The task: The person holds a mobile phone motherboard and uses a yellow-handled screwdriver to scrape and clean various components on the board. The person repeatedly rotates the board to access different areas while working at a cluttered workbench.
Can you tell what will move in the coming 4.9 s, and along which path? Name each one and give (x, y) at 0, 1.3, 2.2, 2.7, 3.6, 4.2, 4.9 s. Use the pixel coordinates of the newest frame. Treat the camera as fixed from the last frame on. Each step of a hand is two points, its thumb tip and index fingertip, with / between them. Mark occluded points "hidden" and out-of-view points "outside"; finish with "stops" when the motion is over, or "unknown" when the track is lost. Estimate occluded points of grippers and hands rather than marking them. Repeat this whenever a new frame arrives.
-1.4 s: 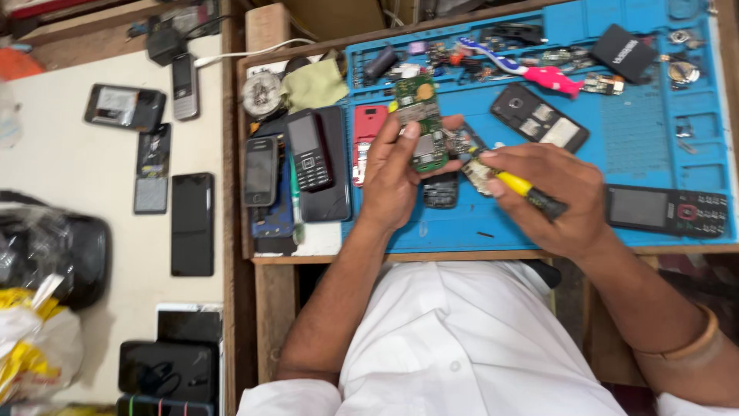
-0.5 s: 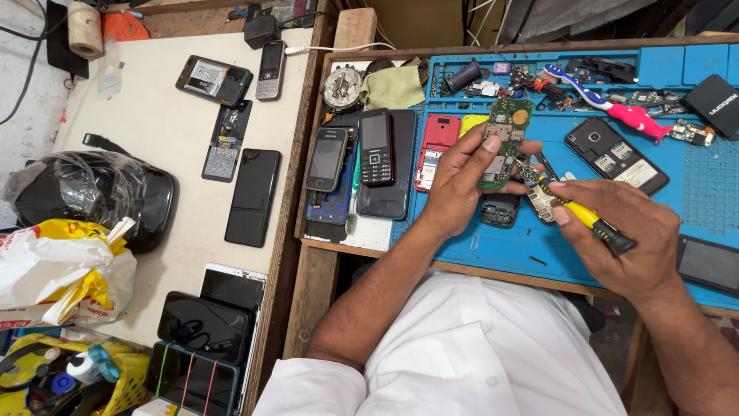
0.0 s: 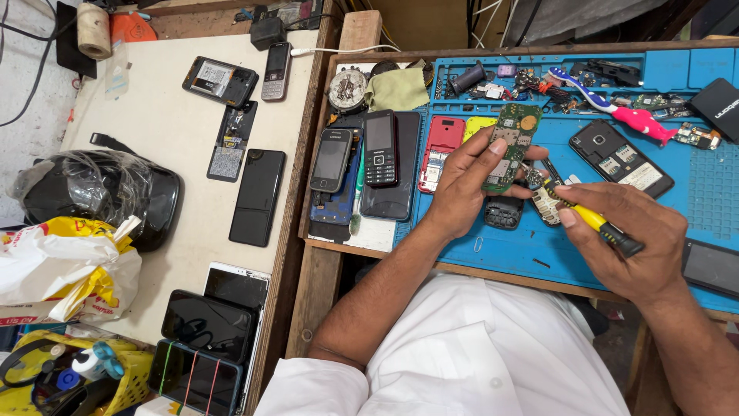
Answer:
green phone motherboard: (510, 149) (520, 160) (513, 160) (514, 161) (512, 160) (524, 166) (519, 164)
yellow-handled screwdriver: (585, 214) (591, 208) (606, 206) (606, 207) (605, 207) (595, 217) (588, 216)
left hand: (498, 142)/(523, 131) (500, 146)/(536, 147) (493, 144)/(525, 152) (494, 143)/(528, 152) (492, 143)/(526, 154) (503, 150)/(540, 157) (512, 156)/(532, 148)
right hand: (563, 211)/(565, 192) (576, 204)/(583, 183) (584, 202)/(592, 182) (583, 202)/(591, 186) (582, 203)/(590, 184) (572, 209)/(580, 188) (568, 209)/(573, 187)

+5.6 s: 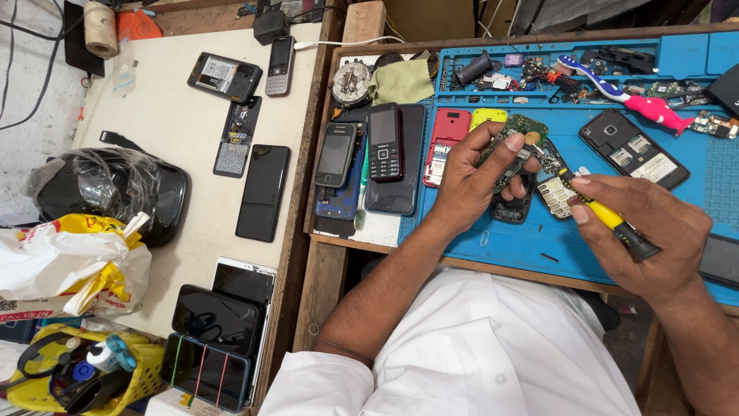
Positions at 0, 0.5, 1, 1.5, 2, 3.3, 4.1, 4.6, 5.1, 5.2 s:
green phone motherboard: (515, 150) (516, 152) (526, 157) (527, 151) (526, 144) (483, 128) (496, 143) (516, 153) stops
yellow-handled screwdriver: (600, 209) (608, 202) (595, 200) (592, 198) (590, 198) (578, 208) (592, 199) stops
left hand: (514, 139)/(530, 139) (517, 142)/(530, 133) (526, 152)/(540, 133) (517, 144)/(537, 127) (510, 138)/(532, 120) (474, 121)/(491, 98) (472, 120)/(515, 125) (494, 129)/(533, 131) stops
right hand: (576, 206)/(583, 183) (587, 198)/(595, 176) (575, 199)/(580, 177) (574, 197)/(579, 175) (569, 197)/(576, 176) (561, 209)/(564, 186) (572, 198)/(580, 174) (573, 202)/(581, 179) stops

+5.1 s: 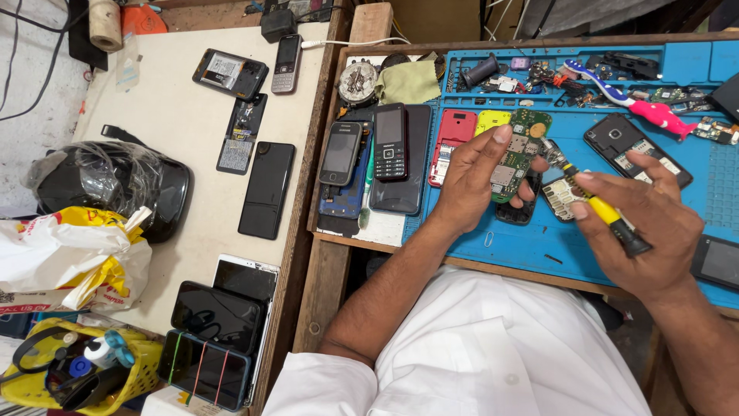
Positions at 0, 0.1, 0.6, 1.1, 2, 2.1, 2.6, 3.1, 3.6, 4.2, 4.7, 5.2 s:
green phone motherboard: (520, 155) (519, 155) (519, 155) (528, 163) (520, 155) (518, 154) (504, 144) (491, 131) (511, 143) (522, 145) stops
yellow-handled screwdriver: (598, 205) (598, 205) (598, 207) (597, 211) (615, 207) (640, 196) (626, 202) (610, 209) (610, 212) (587, 213) (598, 205) (597, 208)
left hand: (500, 133)/(535, 137) (501, 132)/(535, 136) (509, 135)/(533, 143) (525, 146)/(549, 148) (532, 157)/(538, 145) (528, 156)/(535, 143) (515, 140)/(525, 136) (485, 125)/(501, 118) (509, 138)/(521, 126) (510, 137)/(535, 134) (515, 138)/(536, 132) (508, 134)/(532, 124)
right hand: (578, 200)/(587, 178) (577, 204)/(586, 183) (579, 206)/(586, 184) (576, 209)/(584, 187) (602, 200)/(607, 190) (619, 195)/(622, 179) (607, 200)/(613, 185) (591, 206)/(601, 192) (587, 207)/(599, 189) (571, 210)/(578, 195) (582, 202)/(589, 186) (579, 206)/(588, 191)

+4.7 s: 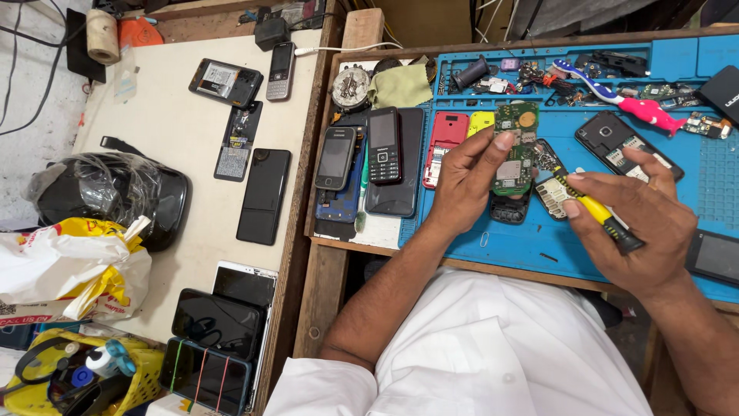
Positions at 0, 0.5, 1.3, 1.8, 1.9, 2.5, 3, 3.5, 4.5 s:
green phone motherboard: (514, 148) (508, 147) (507, 146) (508, 147) (508, 147) (509, 148) (508, 146) (509, 147) (498, 134)
yellow-handled screwdriver: (588, 205) (587, 207) (588, 208) (589, 209) (589, 209) (588, 210) (586, 211) (590, 213) (591, 220)
left hand: (504, 141)/(525, 134) (497, 137)/(521, 126) (517, 151)/(522, 135) (520, 156)/(522, 132) (521, 156)/(523, 137) (522, 154)/(523, 139) (493, 133)/(519, 137) (493, 134)/(520, 140) (480, 135)/(508, 129)
right hand: (573, 202)/(578, 185) (570, 206)/(577, 191) (569, 208)/(575, 191) (570, 208)/(575, 192) (570, 208)/(575, 193) (571, 208)/(575, 193) (569, 207)/(572, 195) (571, 208)/(575, 197) (576, 215)/(577, 209)

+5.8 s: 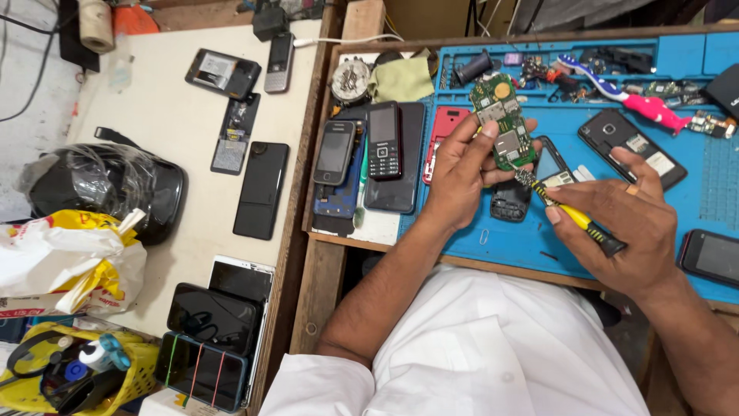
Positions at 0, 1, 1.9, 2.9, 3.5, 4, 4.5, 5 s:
green phone motherboard: (502, 121) (497, 119) (504, 122) (502, 125) (492, 143) (503, 147) (531, 112) (533, 119)
yellow-handled screwdriver: (569, 211) (593, 203) (589, 202) (586, 205) (599, 202) (587, 204) (599, 196) (606, 202)
left hand: (489, 124)/(512, 111) (482, 122)/(505, 108) (491, 129)/(512, 116) (502, 137)/(506, 108) (503, 164)/(480, 113) (509, 171)/(489, 117) (536, 142)/(518, 74) (543, 146)/(523, 69)
right hand: (552, 209)/(552, 197) (574, 199)/(577, 192) (572, 200)/(575, 187) (567, 204)/(569, 190) (580, 200)/(590, 185) (570, 204)/(578, 188) (577, 197)/(590, 183) (580, 197)/(594, 192)

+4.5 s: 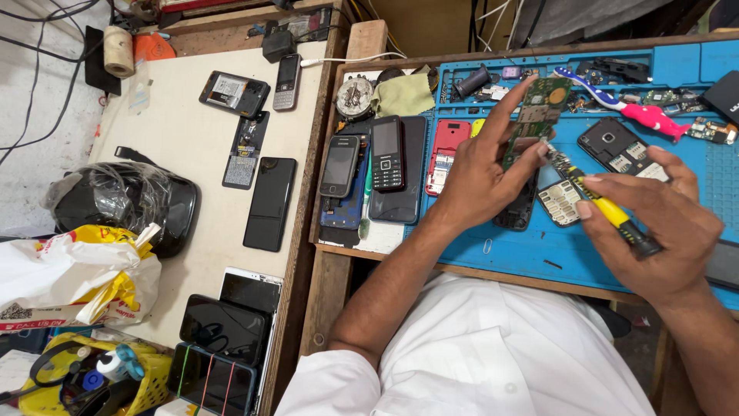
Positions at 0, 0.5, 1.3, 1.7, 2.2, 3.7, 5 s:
green phone motherboard: (535, 122) (537, 129) (531, 125) (545, 132) (556, 140) (569, 142) (536, 131)
yellow-handled screwdriver: (604, 205) (611, 211) (627, 216) (627, 214) (634, 212) (620, 214) (626, 209)
left hand: (540, 151)/(521, 87) (547, 156)/(526, 82) (534, 147)/(507, 77) (543, 156)/(524, 84) (549, 163)/(535, 90) (554, 176)/(550, 102) (537, 152)/(519, 92)
right hand: (583, 205)/(595, 191) (585, 205)/(599, 200) (599, 204)/(611, 194) (599, 197)/(609, 185) (603, 196)/(613, 185) (591, 201)/(596, 186) (601, 202)/(608, 195)

